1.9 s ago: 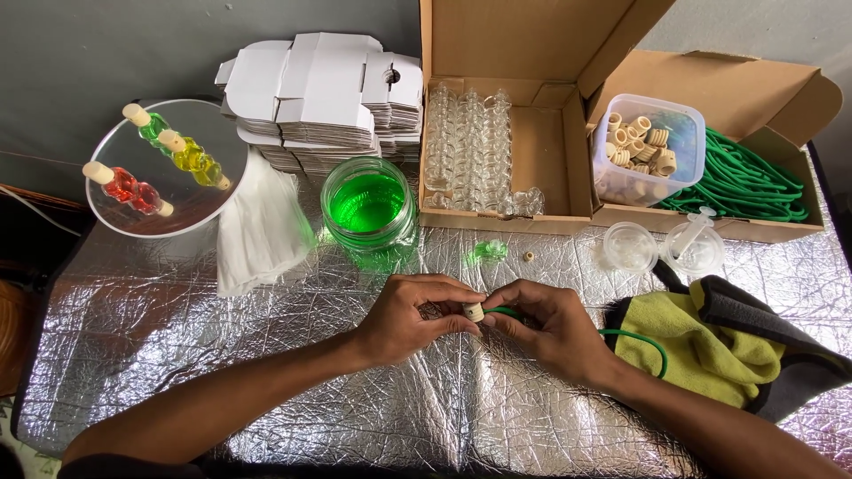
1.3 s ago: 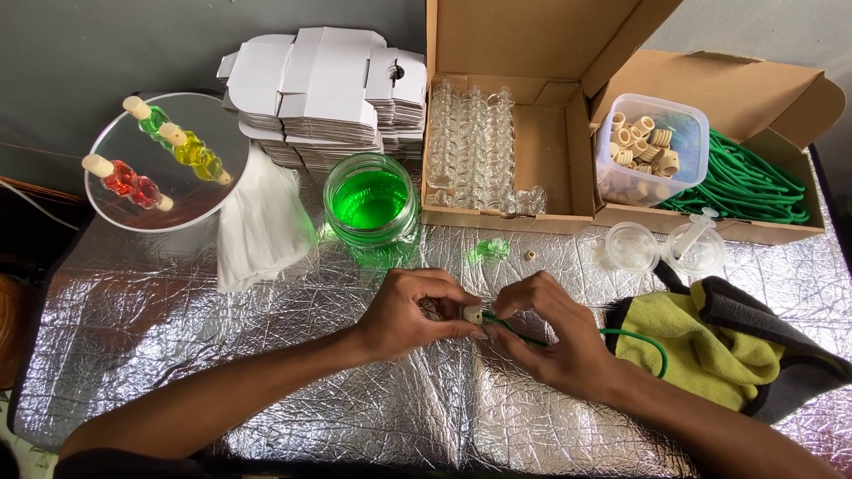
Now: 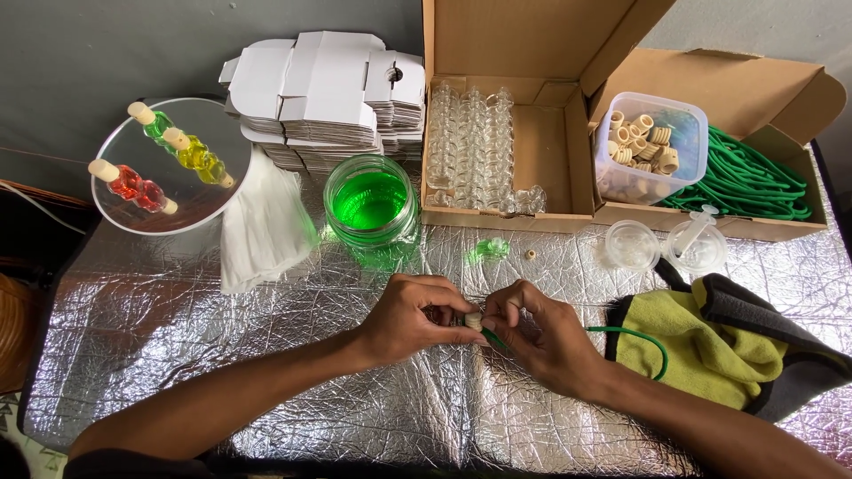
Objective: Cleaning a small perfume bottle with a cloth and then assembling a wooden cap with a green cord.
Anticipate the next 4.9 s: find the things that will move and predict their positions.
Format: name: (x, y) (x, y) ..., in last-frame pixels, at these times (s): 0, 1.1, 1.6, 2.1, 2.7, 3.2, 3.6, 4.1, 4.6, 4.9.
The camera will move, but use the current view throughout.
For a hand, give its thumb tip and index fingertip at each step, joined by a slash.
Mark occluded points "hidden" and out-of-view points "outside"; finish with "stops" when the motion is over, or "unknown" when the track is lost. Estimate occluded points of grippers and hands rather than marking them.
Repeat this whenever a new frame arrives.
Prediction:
right hand: (492, 328)/(511, 329) (485, 338)/(485, 326) (483, 341)/(486, 331) (484, 343)/(487, 335) (488, 342)/(490, 335) (493, 337)/(496, 333) (481, 341)/(485, 325) (488, 341)/(487, 335) (498, 342)/(495, 344) (496, 342)/(495, 343)

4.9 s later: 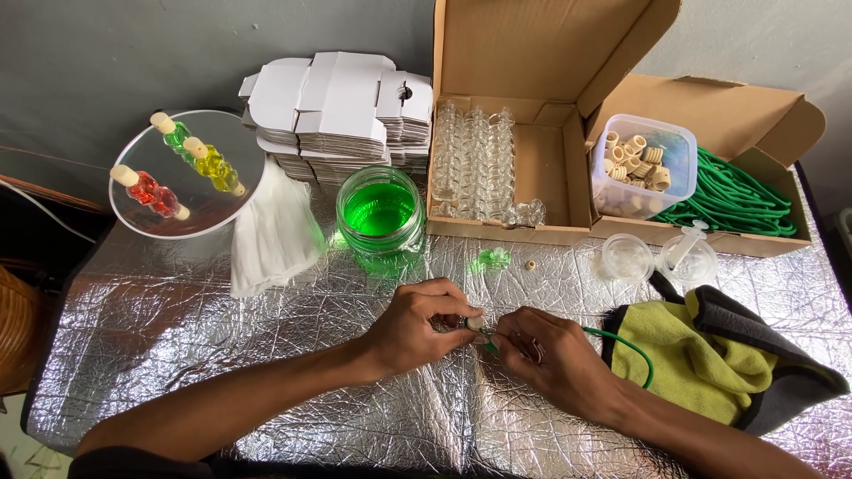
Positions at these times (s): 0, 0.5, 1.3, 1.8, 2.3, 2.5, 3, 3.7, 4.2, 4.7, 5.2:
small wooden cap: (474, 322) (472, 320) (481, 335) (478, 325) (485, 339) (482, 325) (430, 297) (406, 303) (397, 299) (388, 294) (388, 294)
green cord: (603, 333) (512, 346) (457, 365) (457, 354) (512, 338) (510, 341) (497, 286) (485, 325) (488, 318) (486, 321) (483, 327)
left hand: (478, 338)/(482, 315) (475, 333)/(481, 312) (477, 338)/(496, 329) (480, 334)/(489, 321) (478, 350)/(495, 331) (474, 340)/(488, 322) (456, 296)/(438, 294) (478, 332)/(498, 301) (474, 318)/(466, 320) (462, 328)/(490, 308) (476, 329)/(486, 314)
right hand: (499, 347)/(498, 349) (487, 441)/(488, 444) (506, 344)/(499, 330) (527, 332)/(524, 340) (484, 389)/(469, 345) (485, 374)/(478, 361) (564, 272)/(554, 275) (509, 335)/(498, 305) (513, 327)/(505, 318) (507, 334)/(494, 315) (499, 340)/(498, 313)

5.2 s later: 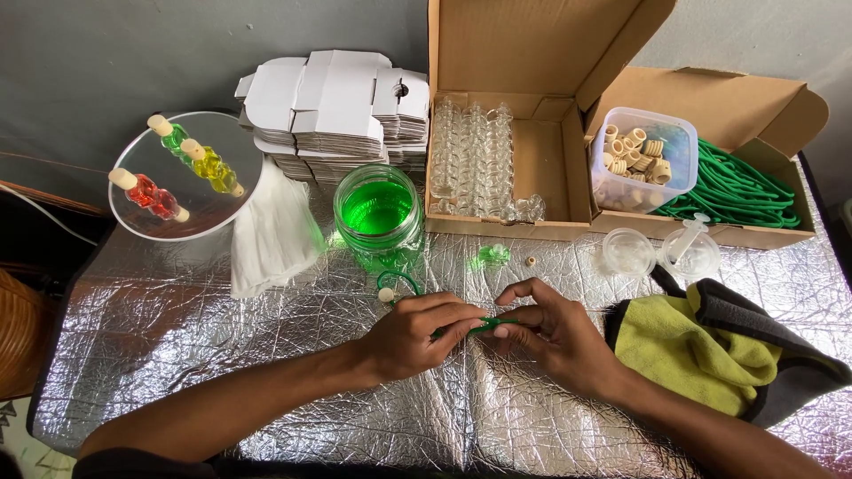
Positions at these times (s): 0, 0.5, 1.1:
green cord: (482, 325) (474, 330) (439, 339)
left hand: (475, 327)/(485, 311) (477, 347)/(491, 318) (472, 333)/(481, 329)
right hand: (498, 338)/(497, 311) (495, 341)/(498, 339) (492, 347)/(482, 331)

